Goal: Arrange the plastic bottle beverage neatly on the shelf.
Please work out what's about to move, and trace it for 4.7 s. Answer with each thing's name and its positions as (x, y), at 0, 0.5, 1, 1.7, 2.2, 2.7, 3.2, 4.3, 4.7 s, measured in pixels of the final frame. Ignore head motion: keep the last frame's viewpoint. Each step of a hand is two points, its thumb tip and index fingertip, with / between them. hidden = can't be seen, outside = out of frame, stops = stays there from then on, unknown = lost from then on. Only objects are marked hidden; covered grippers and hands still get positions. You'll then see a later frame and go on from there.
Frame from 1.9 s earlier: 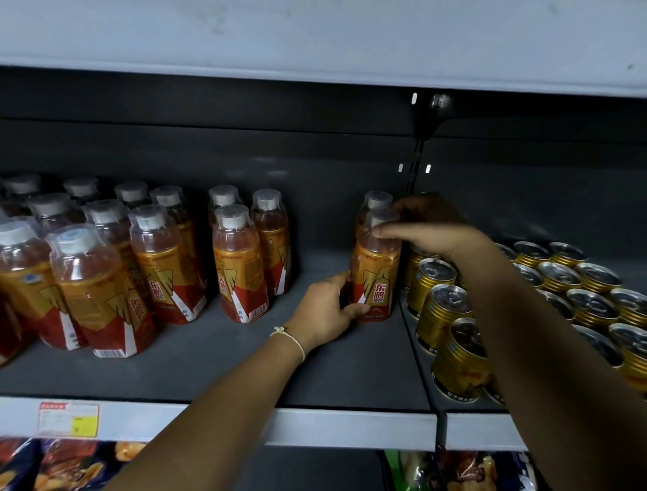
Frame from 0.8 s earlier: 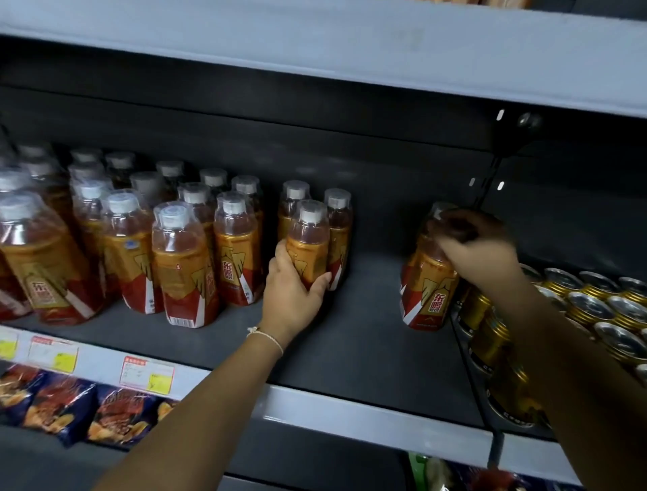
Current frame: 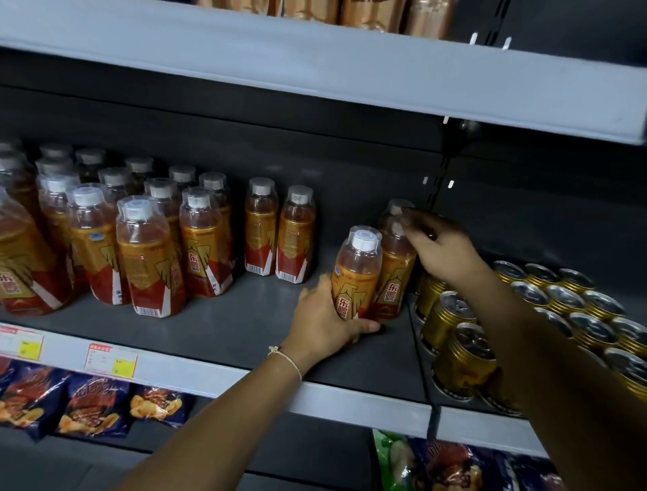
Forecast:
orange drink bottle with clear cap: (394, 269) (395, 243) stops
orange drink bottle with clear cap: (356, 278) (381, 292) (404, 295) (398, 296) (400, 299) (396, 278) stops
orange drink bottle with clear cap: (295, 235) (295, 235) (295, 235) (295, 235) (295, 235) (295, 235) (297, 233) (306, 273) (330, 307)
left hand: (381, 326)/(344, 282) (392, 343)/(370, 299) (406, 340)/(387, 297) (390, 334)/(377, 293) (375, 317)/(358, 280) (259, 280)/(268, 249) (263, 291)/(274, 257) (294, 312)/(288, 275) (314, 342)/(307, 310)
right hand: (402, 220)/(397, 212) (431, 226)/(410, 226) (421, 254)/(411, 235) (409, 249)/(409, 241) (422, 243)/(424, 225) (321, 261)/(323, 231) (288, 264)/(298, 246) (299, 291)/(310, 281) (321, 331)/(328, 322)

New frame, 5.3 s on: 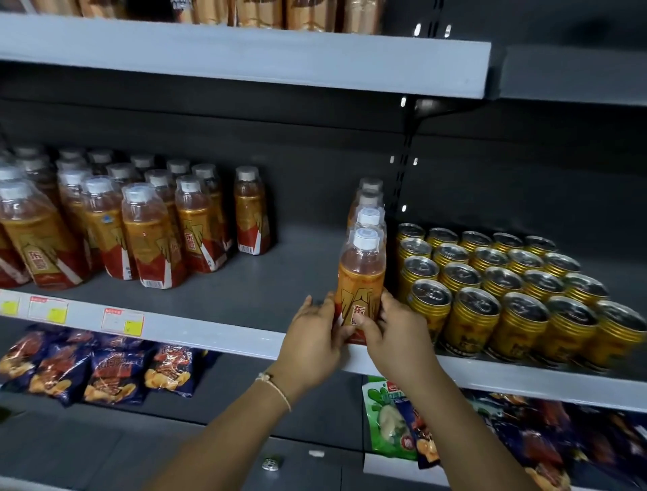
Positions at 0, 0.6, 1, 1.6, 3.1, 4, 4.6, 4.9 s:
orange drink bottle with clear cap: (251, 211) (251, 211) (251, 211) (251, 211) (315, 210) (313, 210) (296, 196) (296, 196)
left hand: (348, 320)/(336, 296) (356, 322)/(344, 295) (296, 298)/(300, 274) (233, 274)/(246, 256) (255, 276)/(262, 268) (249, 270)/(257, 259) (187, 271)/(199, 245) (178, 298)/(190, 283)
right hand: (355, 310)/(370, 285) (372, 314)/(380, 286) (335, 309)/(332, 289) (257, 238)/(276, 220) (302, 235)/(339, 228) (306, 238)/(336, 230) (213, 239)/(224, 224) (187, 256)/(196, 226)

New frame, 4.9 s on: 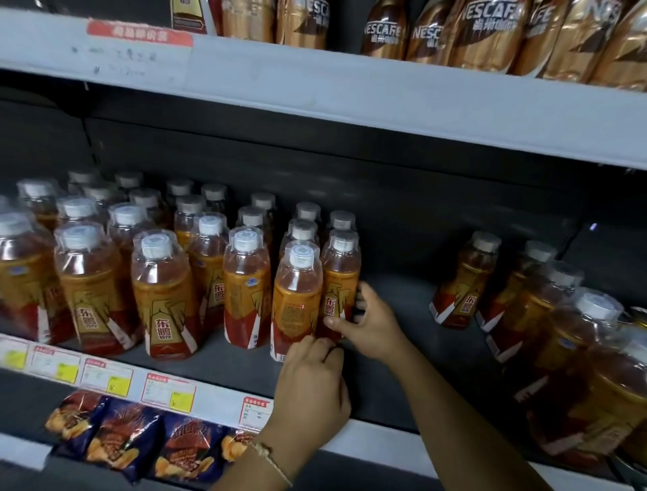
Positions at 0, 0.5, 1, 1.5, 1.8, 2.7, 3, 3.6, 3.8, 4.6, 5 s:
orange drink bottle with clear cap: (340, 283) (392, 295) (449, 307) (473, 304) (477, 303) (481, 303) (494, 291) stops
orange drink bottle with clear cap: (296, 300) (296, 300) (296, 300) (296, 300) (296, 300) (296, 300) (296, 300) (296, 300) (299, 302) (376, 317) (459, 336)
left hand: (334, 388)/(343, 366) (366, 367)/(371, 338) (405, 354)/(411, 306) (429, 357)/(440, 312) (430, 357)/(446, 311) (425, 351)/(444, 312) (405, 344)/(421, 307) (313, 341)/(316, 296) (267, 342)/(278, 287) (326, 349)/(344, 324) (389, 386)/(420, 360)
right hand: (325, 324)/(337, 289) (378, 329)/(391, 293) (434, 339)/(461, 298) (463, 338)/(481, 322) (468, 339)/(492, 320) (469, 341)/(498, 319) (459, 343)/(470, 317) (343, 326)/(349, 297) (296, 334)/(319, 286) (351, 354)/(382, 310) (426, 368)/(470, 334)

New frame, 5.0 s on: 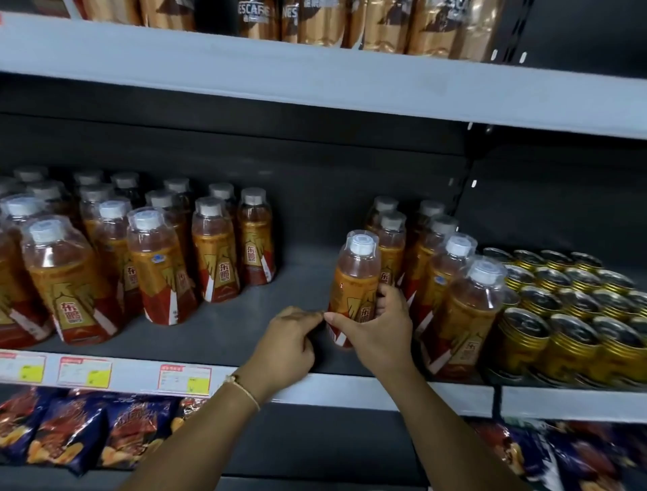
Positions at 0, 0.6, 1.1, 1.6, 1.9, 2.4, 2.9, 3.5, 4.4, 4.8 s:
orange drink bottle with clear cap: (355, 286) (375, 288) (389, 285) (390, 283) (390, 284) (389, 259) stops
orange drink bottle with clear cap: (256, 237) (256, 237) (256, 237) (256, 237) (256, 237) (256, 237) (256, 237) (260, 234) (311, 281) (345, 298)
left hand: (299, 338)/(328, 313) (321, 338)/(344, 300) (343, 341)/(358, 300) (344, 338)/(360, 294) (344, 338)/(360, 294) (304, 332)/(314, 303) (235, 310)/(242, 277) (232, 309)/(234, 282) (287, 319)/(286, 283) (330, 337)/(325, 306)
right hand: (325, 316)/(367, 284) (385, 319)/(396, 298) (389, 330)/(415, 296) (390, 317)/(413, 291) (389, 328)/(413, 295) (372, 342)/(372, 309) (272, 275)/(282, 258) (249, 260)/(261, 247) (301, 309)/(313, 277) (343, 327)/(350, 298)

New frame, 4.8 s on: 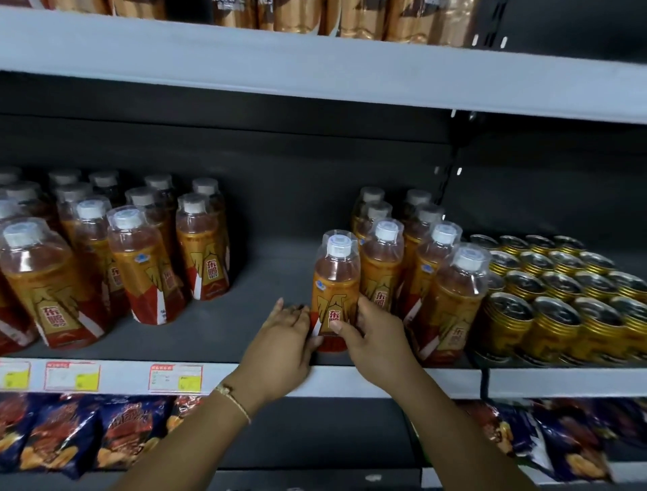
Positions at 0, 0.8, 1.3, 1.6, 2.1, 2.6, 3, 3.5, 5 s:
orange drink bottle with clear cap: (335, 291) (383, 304) (386, 303) stops
orange drink bottle with clear cap: (202, 247) (202, 247) (202, 247) (202, 247) (202, 247) (202, 247) (199, 237) (268, 247) (317, 230)
left hand: (321, 329)/(315, 299) (369, 341)/(358, 316) (370, 344)/(358, 320) (357, 346)/(355, 320) (258, 307)/(263, 272) (200, 308)/(183, 255) (202, 309)/(175, 250) (229, 286)/(228, 255) (286, 269)/(299, 243)
right hand: (333, 319)/(339, 290) (391, 341)/(394, 316) (395, 343)/(401, 314) (407, 350)/(410, 331) (327, 328)/(324, 309) (226, 291)/(243, 259) (194, 284)/(205, 264) (252, 293)/(270, 272) (308, 277)/(329, 253)

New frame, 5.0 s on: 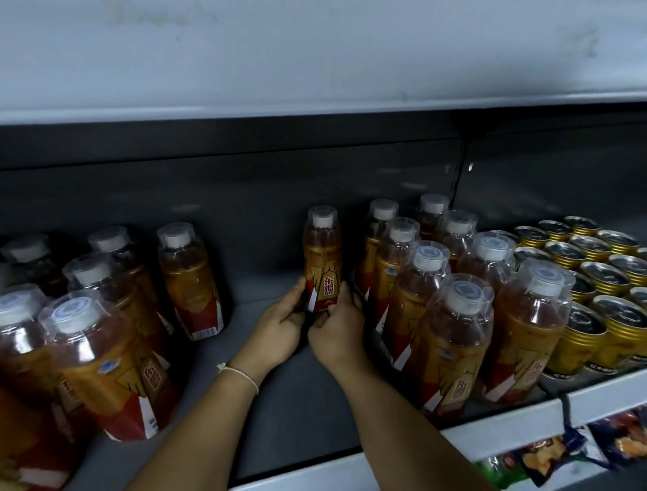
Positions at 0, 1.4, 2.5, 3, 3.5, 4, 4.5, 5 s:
orange drink bottle with clear cap: (322, 259) (319, 225) stops
orange drink bottle with clear cap: (190, 281) (182, 273) (249, 304) (275, 301) (326, 287) (333, 284) stops
left hand: (296, 315)/(304, 278) (204, 369)/(164, 307) (224, 376)/(230, 313) (244, 369)/(252, 310) (290, 353)/(305, 307) (296, 357)/(316, 306) (293, 355)/(309, 308) (196, 377)/(210, 332)
right hand: (322, 318)/(339, 282) (191, 318)/(191, 293) (251, 337)/(276, 295) (274, 351)/(295, 309) (307, 339)/(339, 299) (320, 334)/(355, 289) (319, 330)/(356, 288) (280, 337)/(279, 312)

